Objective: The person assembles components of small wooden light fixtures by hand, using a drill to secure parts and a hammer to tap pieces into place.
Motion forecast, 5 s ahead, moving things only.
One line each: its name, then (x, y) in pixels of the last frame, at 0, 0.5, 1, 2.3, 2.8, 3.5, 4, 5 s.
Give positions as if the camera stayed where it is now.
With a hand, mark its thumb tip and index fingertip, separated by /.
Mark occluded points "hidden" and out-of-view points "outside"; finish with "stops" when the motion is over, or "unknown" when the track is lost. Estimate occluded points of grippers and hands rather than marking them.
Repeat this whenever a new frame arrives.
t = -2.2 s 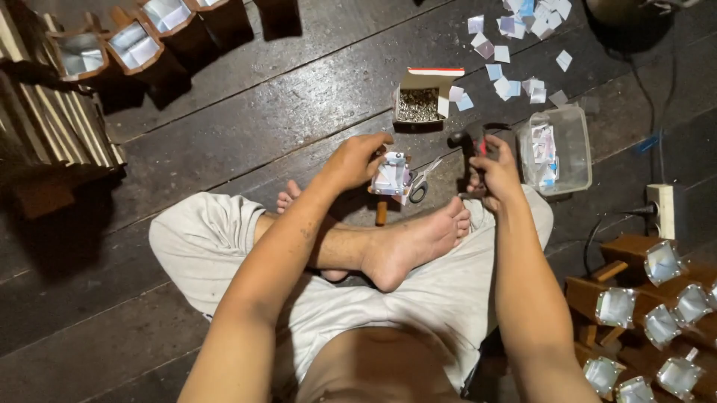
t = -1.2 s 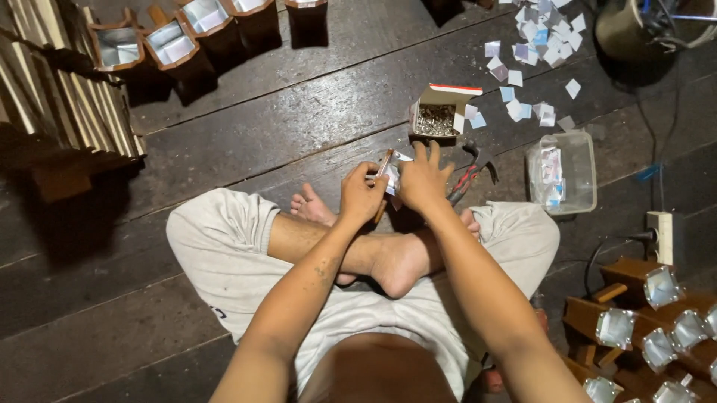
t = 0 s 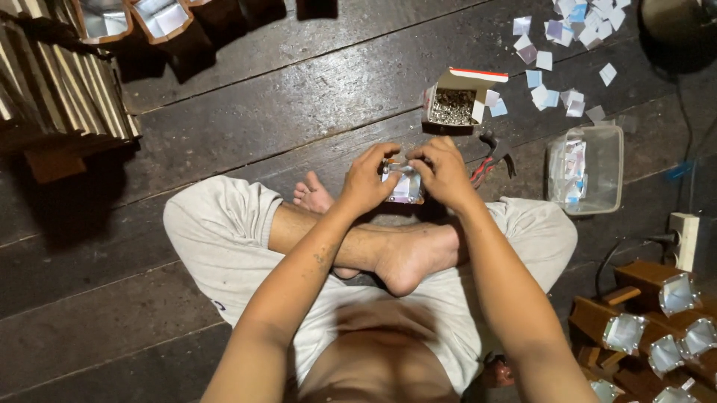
red electric drill: (501, 373) (501, 373) (501, 373) (501, 373) (501, 373) (501, 373) (564, 356) (538, 207)
small silver foil piece: (401, 168) (406, 165) (406, 168) (410, 171) stops
left hand: (397, 176)/(399, 148) (398, 172)/(404, 152) (400, 172)/(405, 153) (404, 174)/(409, 159) (405, 172)/(413, 158) (413, 173)/(419, 156) stops
right hand: (411, 160)/(411, 158) (412, 170)/(414, 160) (414, 172)/(414, 165) (416, 170)/(416, 167) (419, 168)/(420, 167) (565, 350)/(572, 360) (529, 360)/(532, 357) (551, 267)/(597, 191)

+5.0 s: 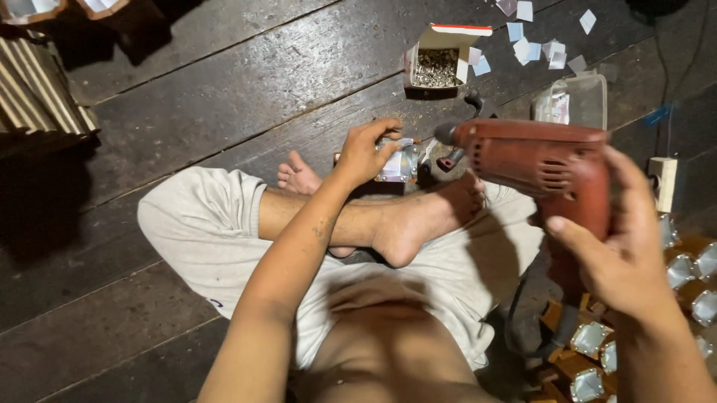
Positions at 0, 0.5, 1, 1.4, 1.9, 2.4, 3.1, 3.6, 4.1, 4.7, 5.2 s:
red electric drill: (543, 166) (448, 128) (434, 138) (419, 140) (413, 143) (428, 142) (404, 134) (411, 135) (472, 166) (570, 306) (559, 278)
left hand: (401, 145)/(403, 124) (402, 145)/(404, 131) (401, 145)/(404, 132) (400, 144)/(405, 131) (400, 144)/(405, 132) (402, 145)/(405, 134) (398, 145)/(403, 135) (398, 144)/(404, 135) (401, 147)/(402, 139) (401, 147)/(405, 136) (392, 145)/(394, 138)
right hand: (555, 226)/(598, 143) (529, 210)/(565, 135) (524, 208)/(560, 135) (521, 211)/(556, 137) (513, 213)/(546, 139) (507, 196)/(537, 124) (497, 190)/(520, 118) (493, 191)/(513, 118) (526, 211)/(557, 120) (565, 330)/(557, 305) (547, 262)/(570, 253)

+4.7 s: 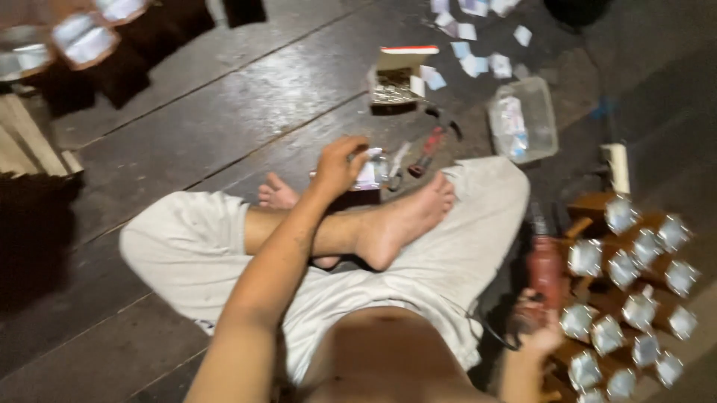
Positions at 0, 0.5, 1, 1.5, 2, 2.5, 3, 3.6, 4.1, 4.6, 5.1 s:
claw hammer with red and black handle: (430, 146) (430, 146) (430, 146) (430, 146) (430, 146) (430, 146) (430, 146) (430, 146) (451, 121) (400, 163) (399, 161)
red electric drill: (544, 280) (528, 253) stops
left hand: (366, 154)/(368, 143) (358, 153)/(359, 146) (360, 152)/(360, 144) (362, 152)/(364, 145) (364, 152)/(365, 147) (356, 150)/(356, 143) (361, 149)/(356, 132) (362, 152)/(358, 140) stops
right hand: (548, 307)/(538, 285) (519, 243)/(537, 231) (406, 96)/(401, 86) (378, 87)/(378, 84) (384, 84)/(387, 81) (396, 139)/(394, 133) (367, 140)/(366, 140) (378, 127)/(389, 124) (431, 143)/(443, 137) (393, 180)/(393, 159) (396, 181)/(398, 160)

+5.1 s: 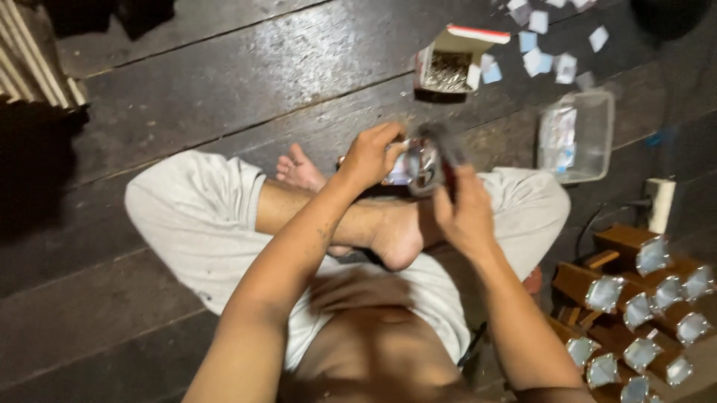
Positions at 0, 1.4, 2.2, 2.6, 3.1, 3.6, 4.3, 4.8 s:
claw hammer with red and black handle: (448, 168) (447, 162) (507, 129) (486, 128) stops
red electric drill: (532, 281) (532, 281) (532, 281) (532, 281) (569, 309) (613, 224) (498, 155) (495, 156)
small silver foil piece: hidden hidden (413, 142) (411, 141) (412, 142) (411, 143) (399, 139) hidden
left hand: (404, 147)/(404, 139) (404, 146)/(403, 141) (408, 148)/(422, 129) (397, 145)/(406, 124) (402, 143)/(404, 129) (401, 145)/(402, 130) (399, 147)/(397, 131) (398, 146)/(397, 135)
right hand: (440, 188)/(448, 167) (440, 190)/(448, 160) (487, 135)/(510, 118) (527, 309)/(567, 325) (564, 332)/(562, 309) (612, 273)/(683, 224) (533, 211)/(566, 137) (524, 210)/(555, 135)

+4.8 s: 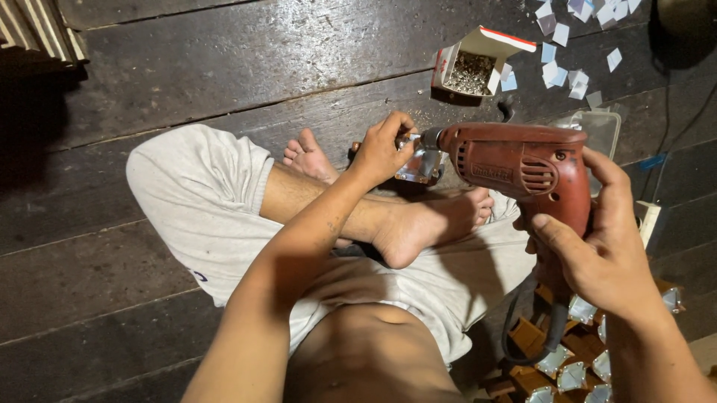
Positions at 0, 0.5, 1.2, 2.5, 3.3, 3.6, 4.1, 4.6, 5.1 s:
wooden light fixture with foil lining: (417, 160) (417, 160) (415, 160) (511, 168) (409, 147) stops
red electric drill: (527, 168) (508, 155) (506, 160) (504, 326) stops
left hand: (410, 143)/(412, 131) (406, 145)/(411, 131) (405, 145)/(410, 134) (442, 195)/(482, 191) (405, 126)/(386, 131) (403, 122)/(390, 120) (406, 125)/(391, 119) (405, 126)/(391, 121) (404, 126)/(388, 124)
right hand: (540, 223)/(581, 153) (528, 213)/(558, 136) (521, 213)/(552, 137) (537, 311)/(555, 314) (463, 73)/(466, 70) (454, 78)/(460, 77) (466, 74)/(470, 66) (406, 118)/(406, 115) (403, 119)/(405, 117)

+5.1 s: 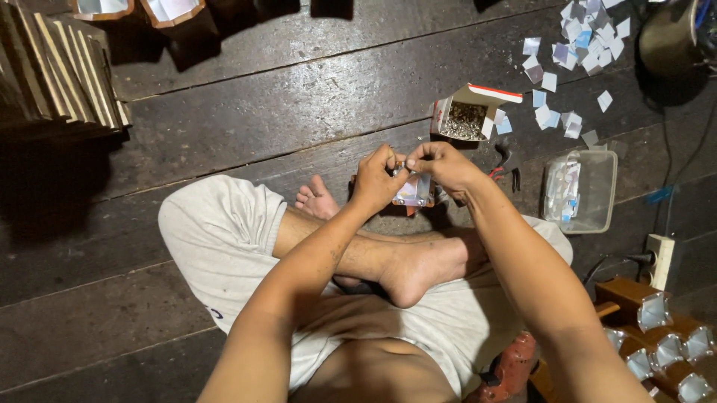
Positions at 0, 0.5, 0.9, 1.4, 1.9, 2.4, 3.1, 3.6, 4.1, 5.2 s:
wooden light fixture with foil lining: (412, 187) (413, 185) (413, 186) (409, 189) (409, 189) (413, 188) (409, 186) (406, 185) (423, 190) (543, 269)
claw hammer with red and black handle: (496, 171) (494, 169) (511, 171) (432, 194) (434, 195) (434, 192) (458, 199) (479, 197) (499, 190) hidden
left hand: (404, 171)/(390, 170) (406, 172)/(391, 172) (404, 173)/(389, 173) (404, 173)/(389, 171) (405, 172)/(389, 171) (402, 174)/(389, 172) (403, 173)/(389, 172) (401, 171)/(390, 164) (425, 217)/(438, 164) (519, 252)/(509, 215)
right hand: (403, 165)/(405, 163) (470, 150)/(493, 156) (496, 180)/(501, 174) (426, 211)/(433, 184) (429, 214)/(436, 188) (430, 215)/(434, 187) (448, 221)/(462, 197) (460, 219)/(480, 199) (487, 182)/(505, 174) (506, 294)/(596, 269)

